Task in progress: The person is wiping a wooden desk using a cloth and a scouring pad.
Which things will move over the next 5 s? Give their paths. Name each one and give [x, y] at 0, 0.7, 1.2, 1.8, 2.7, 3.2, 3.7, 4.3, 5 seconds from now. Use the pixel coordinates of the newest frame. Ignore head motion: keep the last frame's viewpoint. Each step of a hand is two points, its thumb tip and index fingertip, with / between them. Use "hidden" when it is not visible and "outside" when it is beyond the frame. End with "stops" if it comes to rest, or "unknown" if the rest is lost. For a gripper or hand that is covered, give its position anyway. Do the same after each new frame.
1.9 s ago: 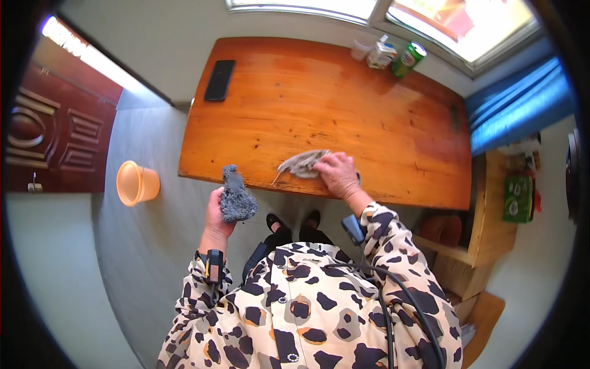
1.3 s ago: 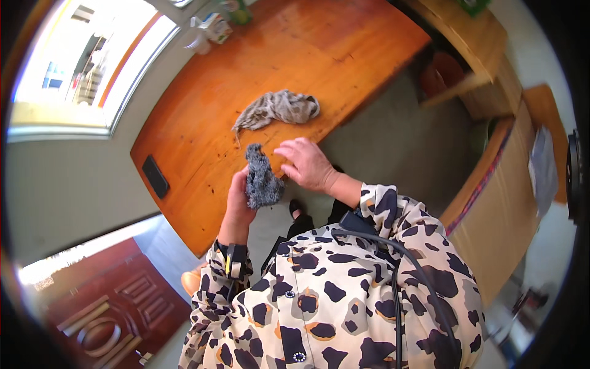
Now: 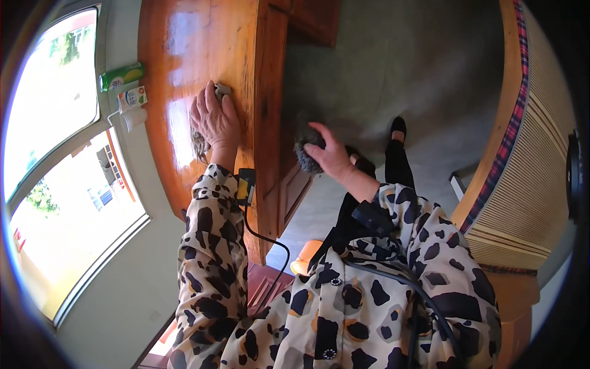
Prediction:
beige-grey wiping cloth: [206, 126] [208, 124] [211, 114] [228, 163] [218, 167] [216, 164] [217, 165] [215, 163] [213, 161]
grey scouring pad: [309, 152] [336, 30] [333, 45] [299, 63] [222, 15] hidden hidden [221, 11] [237, 61]
left hand: [228, 98]/[211, 84] [252, 93]/[229, 78] [250, 74]/[227, 65] [282, 151]/[262, 140] [241, 131]/[220, 128] stops
right hand: [307, 148]/[311, 126] [325, 10]/[335, 4] [315, 32]/[316, 29] [292, 56]/[280, 44] [223, 14]/[220, 12] [207, 16]/[212, 12] [212, 15]/[213, 11] [221, 10]/[218, 8] [236, 58]/[220, 57]

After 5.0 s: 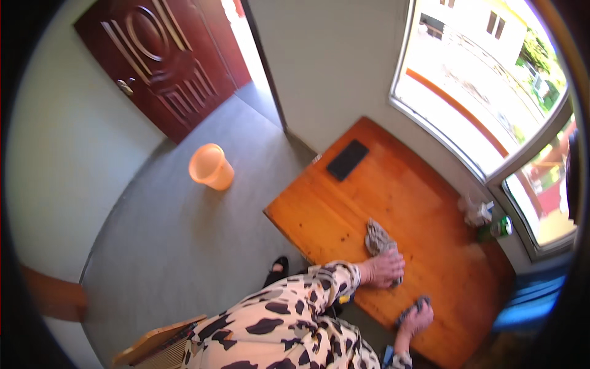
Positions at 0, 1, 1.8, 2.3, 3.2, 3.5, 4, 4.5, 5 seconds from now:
beige-grey wiping cloth: [382, 245] [366, 245] [331, 246] hidden hidden hidden hidden hidden hidden
left hand: [391, 282]/[402, 272] [216, 246]/[215, 241] [207, 162]/[211, 163] [224, 123]/[226, 125] [237, 96]/[239, 96] [241, 87]/[243, 88] [250, 75]/[252, 77] [242, 96]/[244, 98] [248, 81]/[250, 83]
right hand: [416, 309]/[424, 302] [354, 268]/[364, 256] [323, 259]/[335, 256] [294, 151]/[302, 147] [242, 107]/[246, 109] [243, 97]/[246, 98] [250, 85]/[253, 86] [251, 89]/[254, 90] [252, 94]/[255, 96]

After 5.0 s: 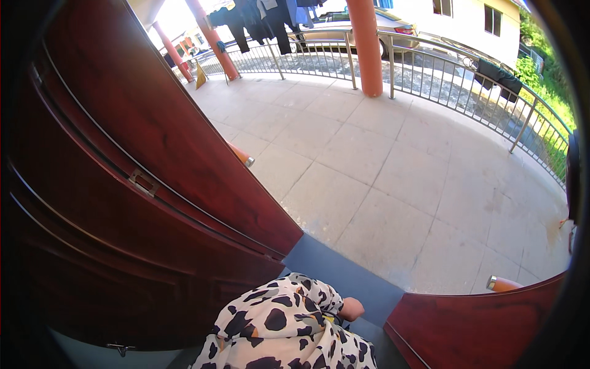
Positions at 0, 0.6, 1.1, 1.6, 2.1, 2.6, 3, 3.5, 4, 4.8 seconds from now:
left hand: [350, 317]/[351, 315] [349, 348]/[355, 343] outside outside unknown
right hand: [367, 345]/[372, 346] outside outside unknown

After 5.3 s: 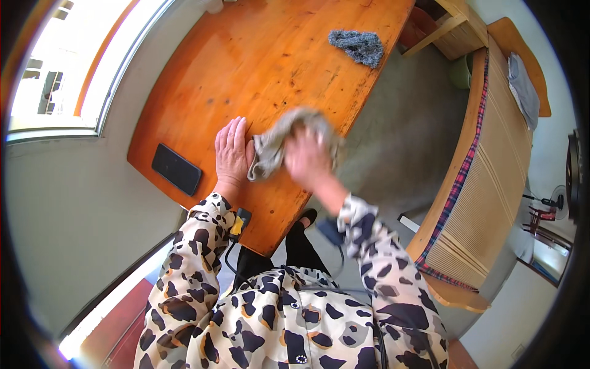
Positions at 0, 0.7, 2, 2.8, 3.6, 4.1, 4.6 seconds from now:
beige-grey wiping cloth: [291, 140] [302, 120] [345, 15] outside outside [403, 5] [396, 18]
grey scouring pad: [359, 47] [359, 47] outside outside stops
left hand: [250, 142]/[244, 119] [248, 141]/[236, 119] [294, 26]/[291, 7] [326, 17]/[313, 5] [334, 23]/[319, 6] [335, 18]/[319, 2] [337, 14]/outside
right hand: [288, 150]/[289, 138] [315, 127]/[302, 108] [343, 30]/[334, 23] [377, 12]/[376, 4] outside [392, 11]/[402, 9] [389, 23]/[397, 21]

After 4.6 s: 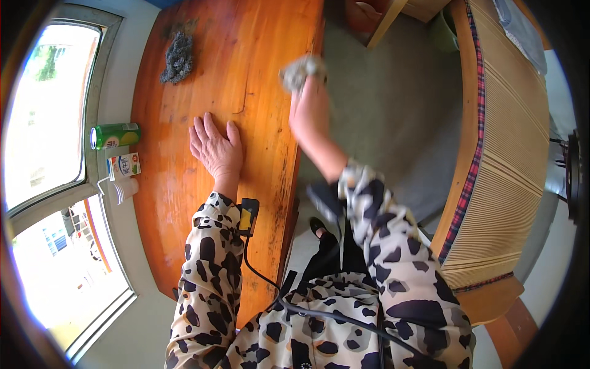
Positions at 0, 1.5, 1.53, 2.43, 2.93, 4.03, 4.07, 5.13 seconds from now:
beige-grey wiping cloth: [303, 73] [262, 121] [263, 120] [245, 43] [262, 53] [221, 141] [219, 156] [221, 192]
grey scouring pad: [178, 58] [178, 58] [178, 58] [178, 58] [190, 62] [301, 258] [305, 261] [162, 278]
left hand: [230, 124]/[205, 115] [230, 134]/[209, 123] [230, 135]/[209, 124] [234, 128]/[207, 116] [205, 84]/[178, 75] [298, 256]/[294, 247] [304, 261]/[300, 252] [160, 280]/[154, 277]
right hand: [295, 92]/[306, 76] [271, 161]/[260, 149] [268, 143]/[259, 133] [242, 51]/[232, 46] [286, 81]/[266, 81] [240, 150]/[221, 154] [238, 166]/[220, 171] [243, 187]/[231, 194]

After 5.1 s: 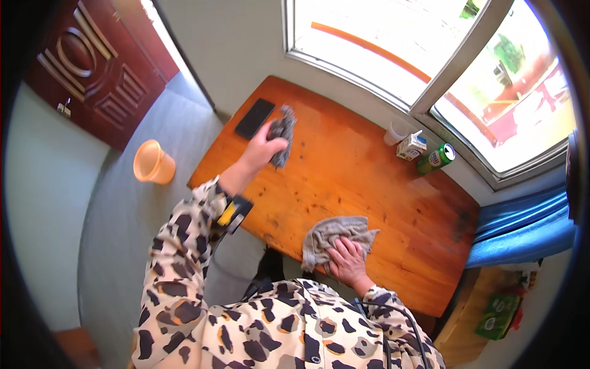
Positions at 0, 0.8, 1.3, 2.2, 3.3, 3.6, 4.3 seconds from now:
beige-grey wiping cloth: [336, 239] [338, 247] [294, 204] [315, 236] [289, 162] [225, 167] [328, 241]
grey scouring pad: [281, 137] [320, 38] stops
left hand: [285, 140]/[286, 124] [312, 59]/[320, 41] [209, 177]/[206, 158] [223, 277]/[218, 268] [189, 275]/[188, 266] [188, 273]/[189, 265] [283, 246]/[296, 241]
right hand: [333, 261]/[330, 249] [330, 270]/[329, 256] [281, 224]/[277, 209] [306, 255]/[297, 244] [264, 167]/[268, 153] [219, 190]/[211, 180] [308, 252]/[311, 241]

